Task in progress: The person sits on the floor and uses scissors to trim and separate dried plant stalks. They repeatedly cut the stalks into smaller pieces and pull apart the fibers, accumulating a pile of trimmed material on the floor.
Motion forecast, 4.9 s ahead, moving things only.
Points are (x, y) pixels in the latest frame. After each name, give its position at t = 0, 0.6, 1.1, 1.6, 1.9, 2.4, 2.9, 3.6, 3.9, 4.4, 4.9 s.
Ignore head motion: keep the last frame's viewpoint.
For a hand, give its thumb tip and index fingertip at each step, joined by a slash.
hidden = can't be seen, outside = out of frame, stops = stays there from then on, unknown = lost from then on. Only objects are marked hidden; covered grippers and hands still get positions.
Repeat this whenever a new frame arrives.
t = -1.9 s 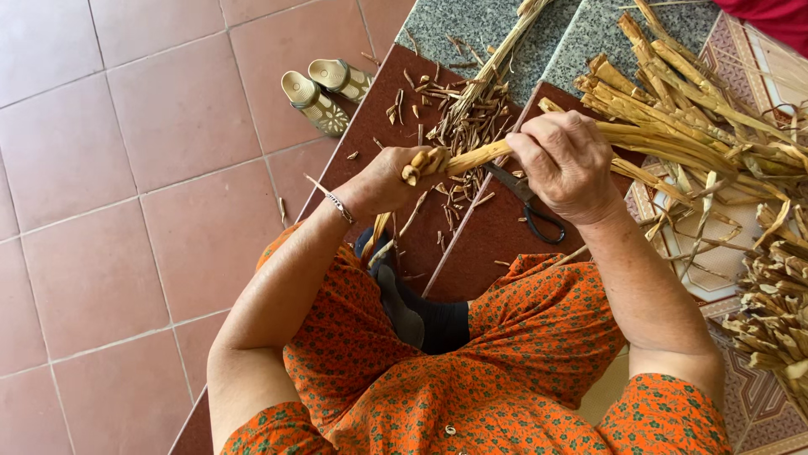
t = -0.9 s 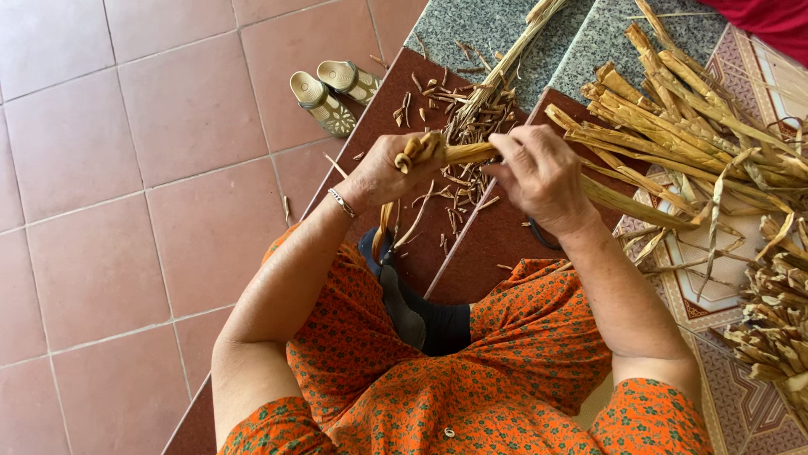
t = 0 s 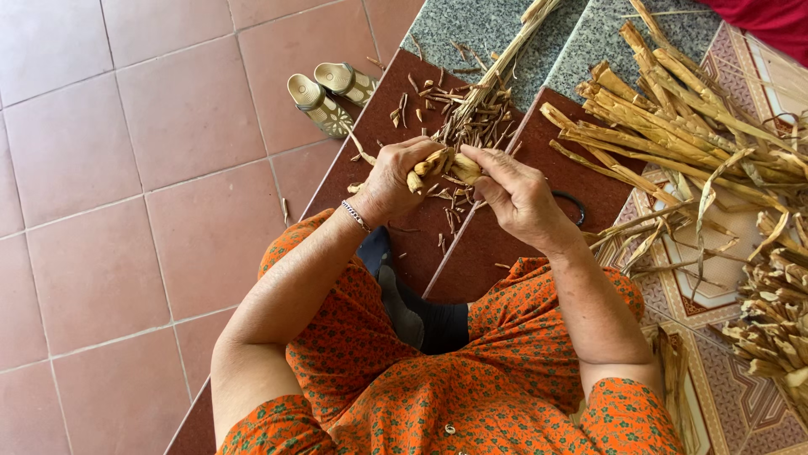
bundle of dried stalks: (423, 171) (431, 181) (403, 147) (334, 112) (384, 145) (416, 160) (414, 148) (411, 150) (421, 160) stops
long dried stalk: (473, 171) (488, 185) (477, 160) (484, 144) (498, 159) (506, 148) (487, 170) (478, 158) (474, 174) (475, 178) (466, 171)
left hand: (445, 181)/(448, 151) (442, 187)/(453, 161) (439, 153)/(428, 147) (363, 89)/(359, 64) (426, 161)/(440, 123) (435, 165)/(436, 148) (435, 158)/(443, 131) (442, 156)/(434, 136) (445, 165)/(446, 140) (448, 174)/(453, 147) (450, 159)/(444, 146)
right hand: (473, 181)/(466, 148) (462, 179)/(464, 163) (474, 172)/(472, 154) (506, 168)/(513, 156) (507, 166)/(511, 153) (522, 143)/(526, 131) (506, 172)/(499, 183) (491, 167)/(495, 166) (469, 193)/(485, 184) (471, 187)/(488, 163) (462, 181)/(463, 141)

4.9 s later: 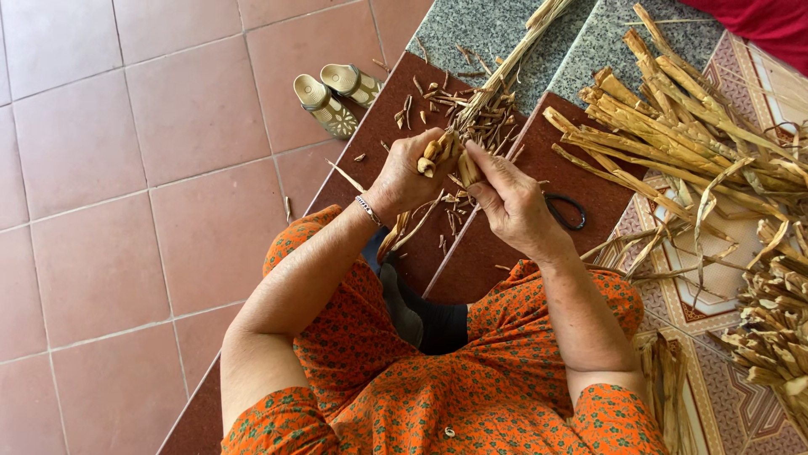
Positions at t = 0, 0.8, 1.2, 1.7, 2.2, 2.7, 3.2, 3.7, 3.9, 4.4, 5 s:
black-handled scissors: (559, 209) (559, 209) (559, 209) (559, 209) (559, 209) (533, 190) (526, 204) (498, 200) (445, 191) (414, 181) (423, 185)
bundle of dried stalks: (431, 162) (390, 138) (401, 155) (379, 140) (325, 113) (284, 115) (357, 137) (366, 138) (385, 136) (396, 146) (399, 146)
long dried stalk: (472, 173) (493, 122) (468, 134) (428, 147) (380, 157) hidden hidden hidden hidden hidden hidden
left hand: (456, 161)/(451, 148) (424, 116)/(421, 107) (420, 105)/(431, 117) (381, 75)/(393, 69) (284, 56)/(301, 61) (262, 61)/(257, 62) (362, 76)/(369, 77) (381, 76)/(386, 79) (408, 90)/(409, 80) (425, 105)/(428, 91) (426, 104)/(429, 95)
right hand: (469, 183)/(471, 143) (512, 141)/(517, 137) (488, 161)/(493, 157) (446, 188)/(450, 168) (406, 201)/(421, 198) (531, 199)/(535, 187) (539, 220)/(555, 197) (534, 216)/(502, 190) (482, 204)/(466, 158) (437, 194)/(462, 140) (442, 192)/(459, 159)

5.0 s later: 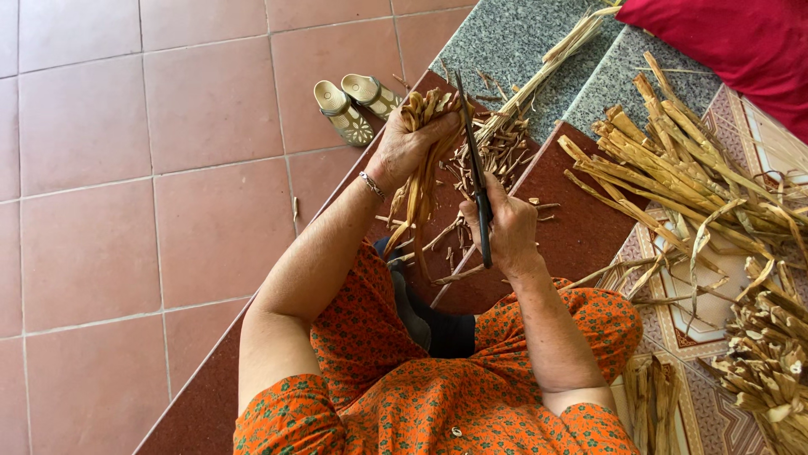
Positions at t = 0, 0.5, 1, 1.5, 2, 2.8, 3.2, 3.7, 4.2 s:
black-handled scissors: (477, 179) (544, 169) (587, 190) (591, 211) (583, 222) stops
bundle of dried stalks: (424, 154) (428, 168) (364, 116) (367, 114) (405, 138) (455, 172) (457, 175) (464, 178) (477, 173)
small handful of dried stalks: hidden hidden (634, 189) (634, 189) (628, 188) (515, 162) (512, 167) (505, 156) (511, 175)
left hand: (455, 118)/(459, 109) (465, 130)/(469, 127) (396, 66)/(370, 66) (388, 67)/(381, 84) (440, 117)/(428, 119) (481, 114)/(482, 127) (494, 137)/(501, 106) (495, 138)/(501, 131) (501, 152)/(501, 147)
right hand: (462, 201)/(479, 172) (464, 199)/(483, 167) (510, 210)/(534, 196) (566, 242)/(572, 217) (599, 187)/(612, 181) (522, 185)/(518, 180) (524, 145)/(517, 141) (499, 160)/(497, 152) (514, 164)/(513, 150)

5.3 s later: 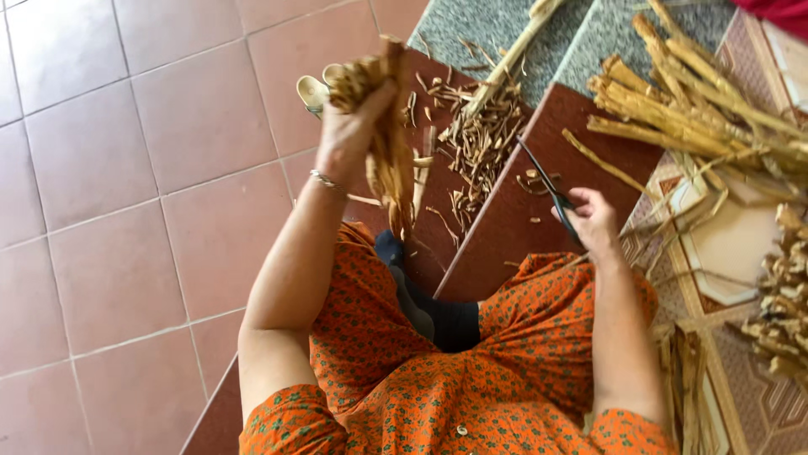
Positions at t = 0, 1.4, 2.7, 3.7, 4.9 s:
black-handled scissors: (555, 196) (493, 151) (449, 164) (500, 155) (562, 179)
bundle of dried stalks: (383, 139) (416, 147) (380, 146) (380, 147) (418, 149)
left hand: (391, 85)/(387, 81) (443, 124)/(449, 111) (399, 98)/(405, 89) (405, 113)/(406, 104) (448, 138)/(449, 111)
right hand: (554, 209)/(573, 187) (470, 177)/(482, 142) (448, 181)/(444, 145) (485, 167)/(501, 153) (379, 209)/(383, 183)

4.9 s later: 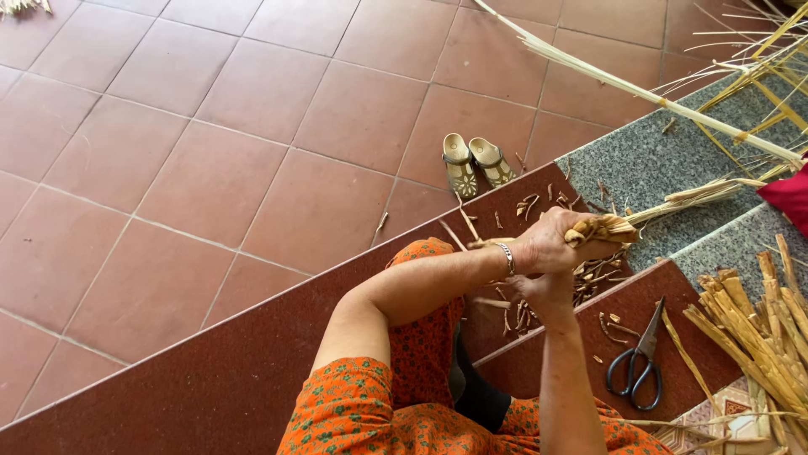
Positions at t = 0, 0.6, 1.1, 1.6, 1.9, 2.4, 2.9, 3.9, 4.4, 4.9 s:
bundle of dried stalks: (574, 240) (566, 234) (573, 197) (585, 188) (658, 203) outside outside outside outside outside
long flat dried stalk: hidden hidden hidden hidden hidden hidden hidden hidden (777, 372) (737, 355)
left hand: (615, 251)/(624, 231) (610, 232)/(601, 205) (594, 192)/(601, 190) (588, 137)/(574, 157) (608, 162)/(608, 147) (587, 210)/(602, 193) (587, 230)/(608, 213) (574, 243)/(591, 226) (572, 247)/(584, 230) (574, 258)/(585, 243)
right hand: (502, 263)/(517, 245) (532, 248)/(538, 250) (514, 240)/(560, 213) (516, 234)/(526, 235) (536, 243)/(541, 240) outside outside outside (672, 381)/(712, 380) (702, 320)/(717, 319)

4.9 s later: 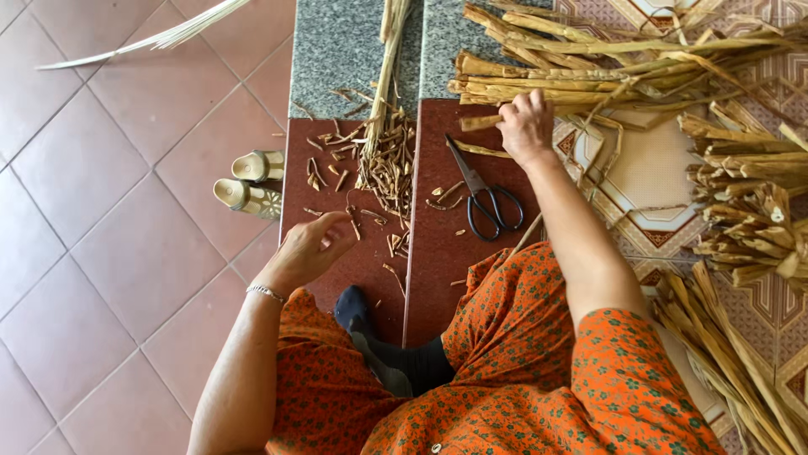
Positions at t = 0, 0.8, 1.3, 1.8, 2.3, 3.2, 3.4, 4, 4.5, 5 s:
long flat dried stalk: (537, 116) (427, 179) (410, 189) (405, 193) (392, 240) (355, 257) (346, 257) (341, 257) (343, 239) (350, 205)
left hand: (354, 240)/(350, 216) (297, 205)/(247, 172) (326, 230)/(313, 197) (337, 250)/(355, 254) (341, 236)/(335, 216) (337, 233)/(331, 213) (334, 237)/(332, 212) (335, 226)/(337, 211) (339, 224)/(341, 213) (247, 211)/(234, 187)
right hand: (498, 119)/(502, 108) (389, 187)/(392, 170) (382, 200)/(374, 171) (394, 195)/(378, 205) (409, 226)/(428, 218) (375, 261)/(376, 235) (361, 264)/(344, 219) (338, 260)/(323, 227) (344, 227)/(338, 222) (383, 211)/(376, 186)

